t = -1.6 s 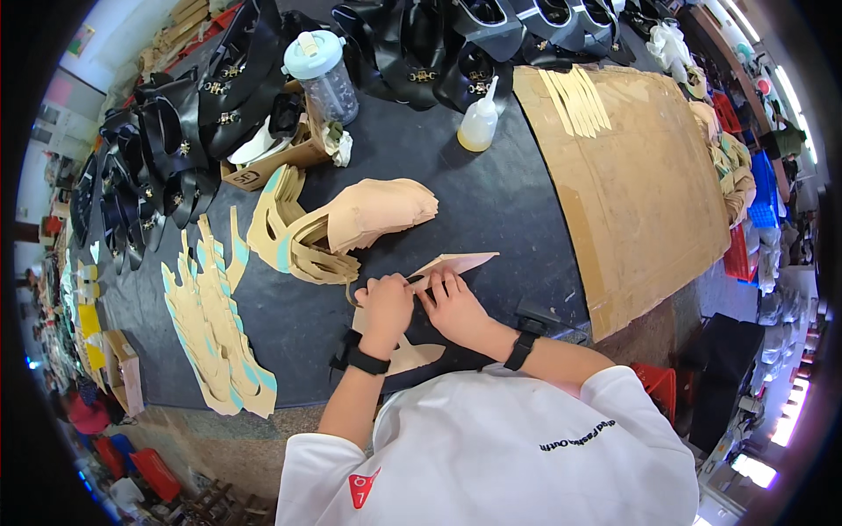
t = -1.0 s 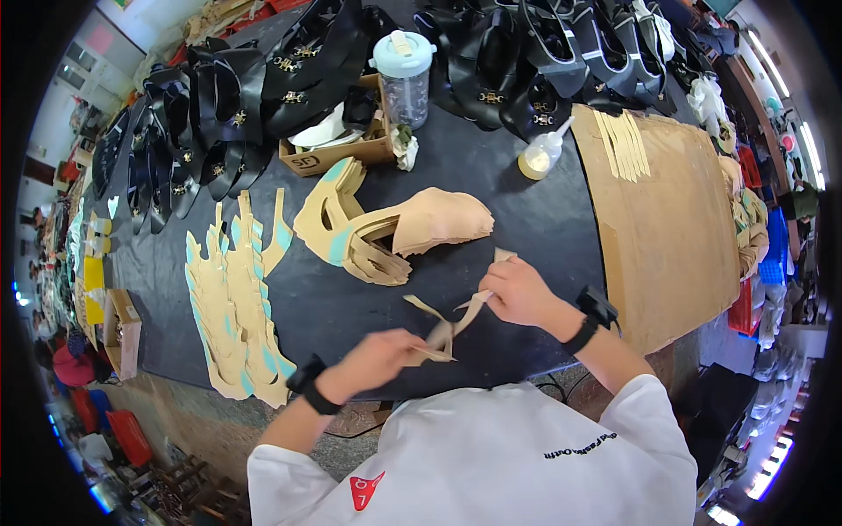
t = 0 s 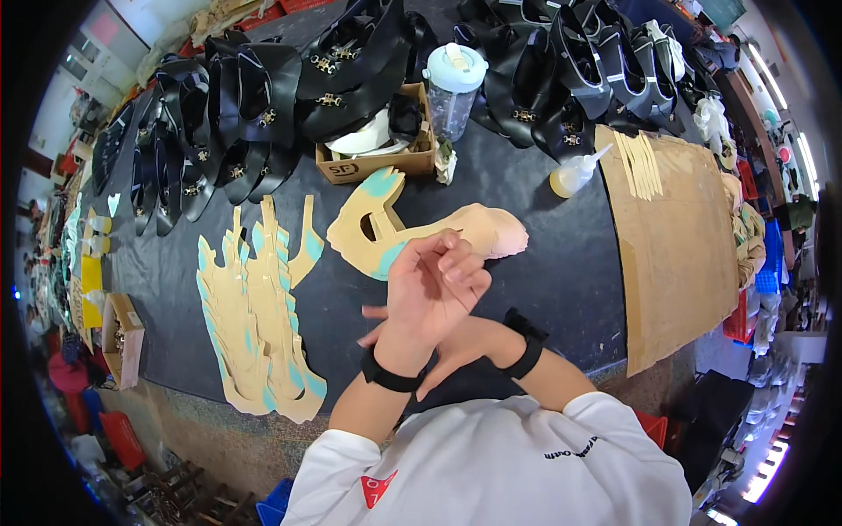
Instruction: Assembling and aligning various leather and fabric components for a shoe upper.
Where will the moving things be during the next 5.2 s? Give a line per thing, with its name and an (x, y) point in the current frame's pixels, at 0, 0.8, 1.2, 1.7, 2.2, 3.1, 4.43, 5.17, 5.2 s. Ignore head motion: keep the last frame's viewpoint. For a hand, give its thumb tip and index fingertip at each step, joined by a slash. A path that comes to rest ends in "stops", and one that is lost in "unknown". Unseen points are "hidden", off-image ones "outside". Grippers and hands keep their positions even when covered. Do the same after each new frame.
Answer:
left hand: (434, 230)/(443, 243) (474, 225)/(474, 227) (505, 263)/(509, 254) (493, 257)/(493, 249) (500, 267)/(503, 258) (505, 258)/(505, 255) (550, 391)/(576, 314) (579, 361)/(583, 338) (581, 360)/(584, 340)
right hand: (416, 391)/(377, 341) (418, 373)/(405, 354) (415, 364)/(401, 350) (423, 373)/(408, 355) (407, 369)/(396, 358) (456, 331)/(436, 330) (554, 247)/(556, 262) (545, 266)/(551, 264) (546, 267)/(551, 264)

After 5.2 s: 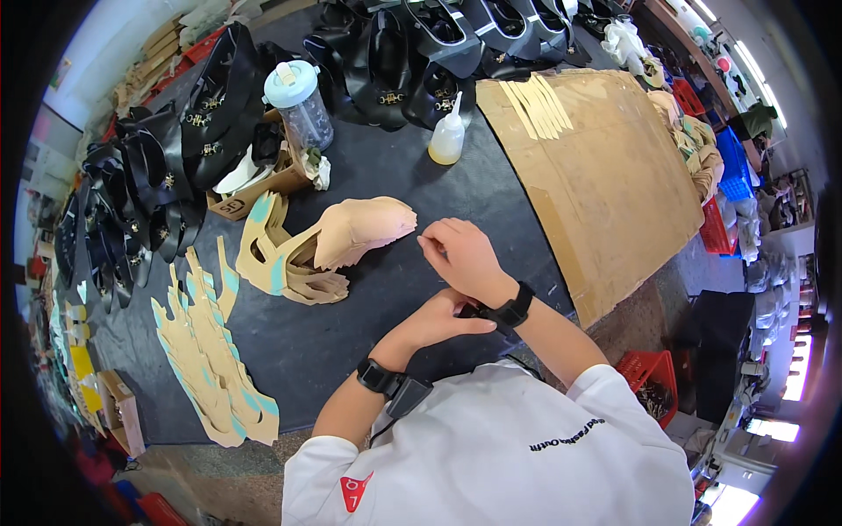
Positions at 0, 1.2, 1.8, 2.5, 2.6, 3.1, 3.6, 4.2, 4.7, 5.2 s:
tan U-shaped shoe upper lining: (228, 292) (228, 292) (228, 292) (228, 279) (215, 315) (188, 313) (372, 320) (455, 312) (428, 290) (428, 290)
left hand: (493, 328)/(497, 305) (479, 308)/(473, 285) (464, 296)/(463, 285) (239, 290)/(227, 273) (222, 289)/(210, 274) (202, 328)/(200, 304) (362, 304)/(332, 259) (419, 300)/(413, 270) (457, 223)/(458, 199) (457, 217)/(452, 206)
right hand: (423, 240)/(428, 236) (372, 227)/(379, 223) (368, 236)/(376, 231) (287, 371)/(293, 377) (290, 369)/(294, 376) (274, 319)/(259, 313) (418, 285)/(413, 280) (527, 262)/(527, 253) (462, 342)/(450, 290) (452, 340)/(426, 288)

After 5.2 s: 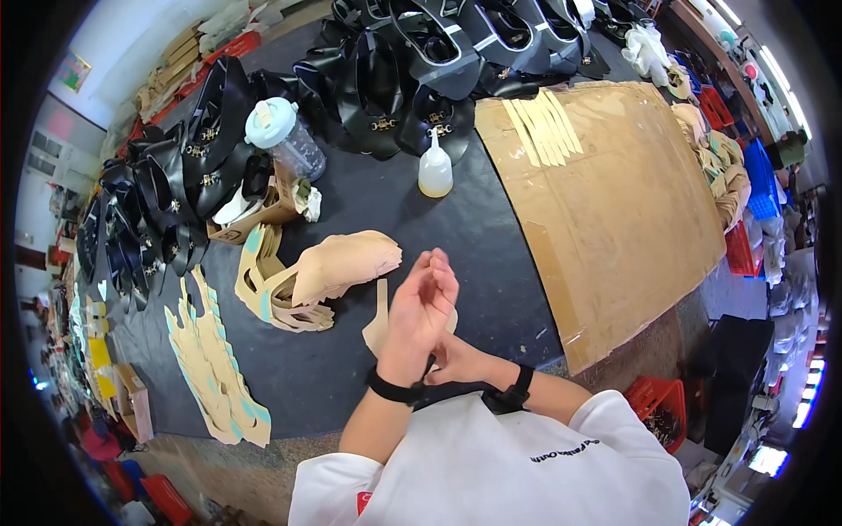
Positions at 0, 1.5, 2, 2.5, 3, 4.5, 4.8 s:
left hand: (429, 265)/(425, 253) (549, 364)/(556, 369) (534, 343)/(541, 347) (454, 296)/(465, 295) (498, 399)/(493, 346) (475, 376)/(494, 317) (500, 390)/(507, 351)
right hand: (422, 382)/(404, 328) (406, 406)/(374, 368) (400, 414)/(390, 412) (408, 354)/(399, 352) (436, 272)/(423, 276) (396, 433)/(404, 430) (416, 407)/(412, 402)

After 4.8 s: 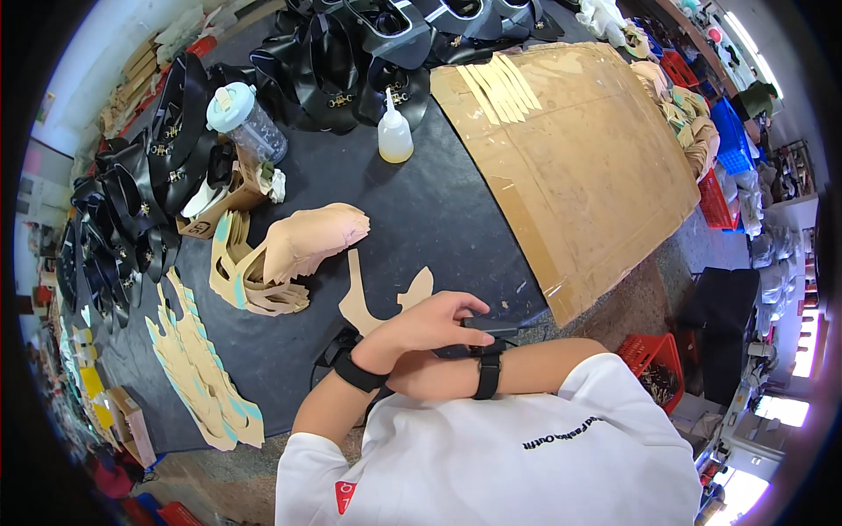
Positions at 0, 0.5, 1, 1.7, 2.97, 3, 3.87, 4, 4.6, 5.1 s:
tan U-shaped shoe upper lining: (366, 321) (366, 321) (366, 321) (394, 327) (375, 328) (375, 328) (375, 328) (375, 328) (375, 328) (406, 331)
narrow tan strap strip: hidden hidden hidden hidden (486, 157) (481, 167) (419, 305) (417, 306) (390, 312) (382, 296)
left hand: (488, 344)/(489, 305) (485, 331)/(483, 307) (381, 276)/(382, 262) (393, 331)/(378, 308) (415, 286)/(414, 275) (413, 286)/(412, 274) (434, 319)/(442, 318) (437, 323)/(450, 324) (378, 301)/(385, 284) (394, 292)/(391, 289)
right hand: (404, 380)/(400, 376) (401, 370)/(400, 366) (416, 257)/(422, 256) (477, 237)/(478, 233) (484, 160)/(479, 142) (479, 177)/(473, 155) (404, 283)/(404, 283) (395, 278)/(394, 278) (423, 291)/(418, 290) (426, 314)/(418, 306)

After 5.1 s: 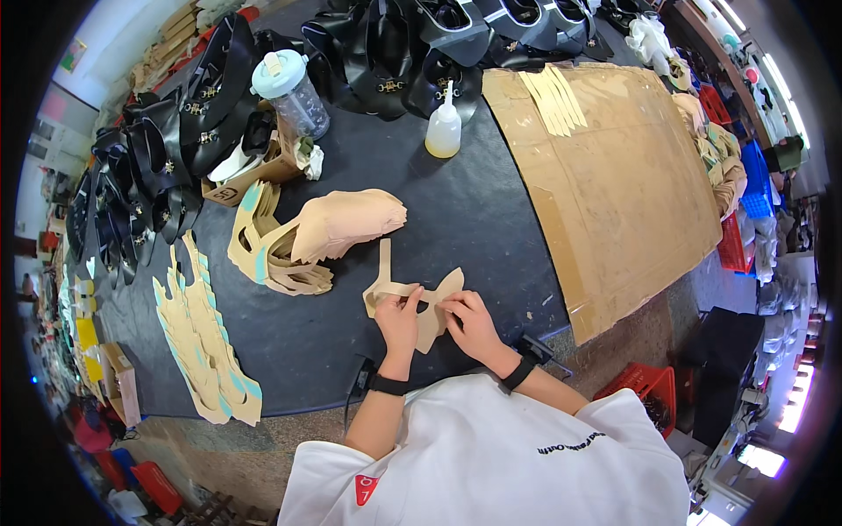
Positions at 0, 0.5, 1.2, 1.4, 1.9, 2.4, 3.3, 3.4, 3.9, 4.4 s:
tan U-shaped shoe upper lining: (426, 329) (428, 327) (428, 332) (429, 333) (406, 326) (420, 330) (418, 328) (420, 328) (365, 353) (336, 351)
narrow tan strap strip: (407, 291) (406, 291) (400, 289) (399, 287) (400, 283) (381, 278) (384, 279) (384, 278) (371, 294) (356, 300)
left hand: (418, 288)/(416, 285) (417, 287)/(414, 284) (418, 288)/(414, 284) (420, 287)/(415, 284) (365, 280)/(357, 282) (404, 314)/(402, 311) (399, 315)/(376, 311) (404, 312)/(383, 301) (363, 328)/(356, 294) (315, 300)/(310, 290)
right hand: (449, 314)/(442, 306) (448, 315)/(441, 308) (439, 320)/(429, 298) (442, 319)/(433, 296) (445, 317)/(432, 294) (445, 315)/(433, 297) (449, 313)/(441, 302) (447, 314)/(440, 303) (428, 341)/(433, 336) (415, 350)/(419, 349)

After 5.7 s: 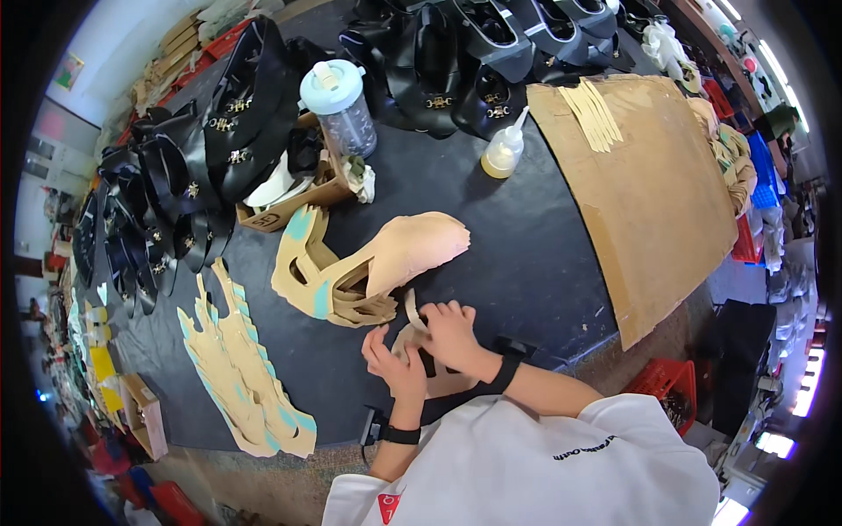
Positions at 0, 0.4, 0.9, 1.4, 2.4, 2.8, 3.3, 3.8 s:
tan U-shaped shoe upper lining: (418, 352) (411, 340) (419, 323) (430, 318) (455, 345) (510, 323) (479, 300) (488, 292)
narrow tan strap strip: (414, 317) (453, 341) (474, 318) (462, 362) (481, 361) (554, 342) (518, 323) (541, 312)
left hand: (409, 347)/(384, 329) (439, 369)/(425, 354) (452, 355)/(449, 345) (448, 358)/(430, 339) (453, 355)/(452, 355) (506, 328)/(508, 332) (471, 326)/(469, 324) (481, 334)/(457, 335)
right hand: (426, 338)/(425, 316) (457, 322)/(459, 308) (488, 311)/(501, 278) (463, 356)/(462, 354) (471, 360)/(470, 359) (545, 347)/(537, 348) (589, 335)/(577, 331) (581, 347)/(574, 346)

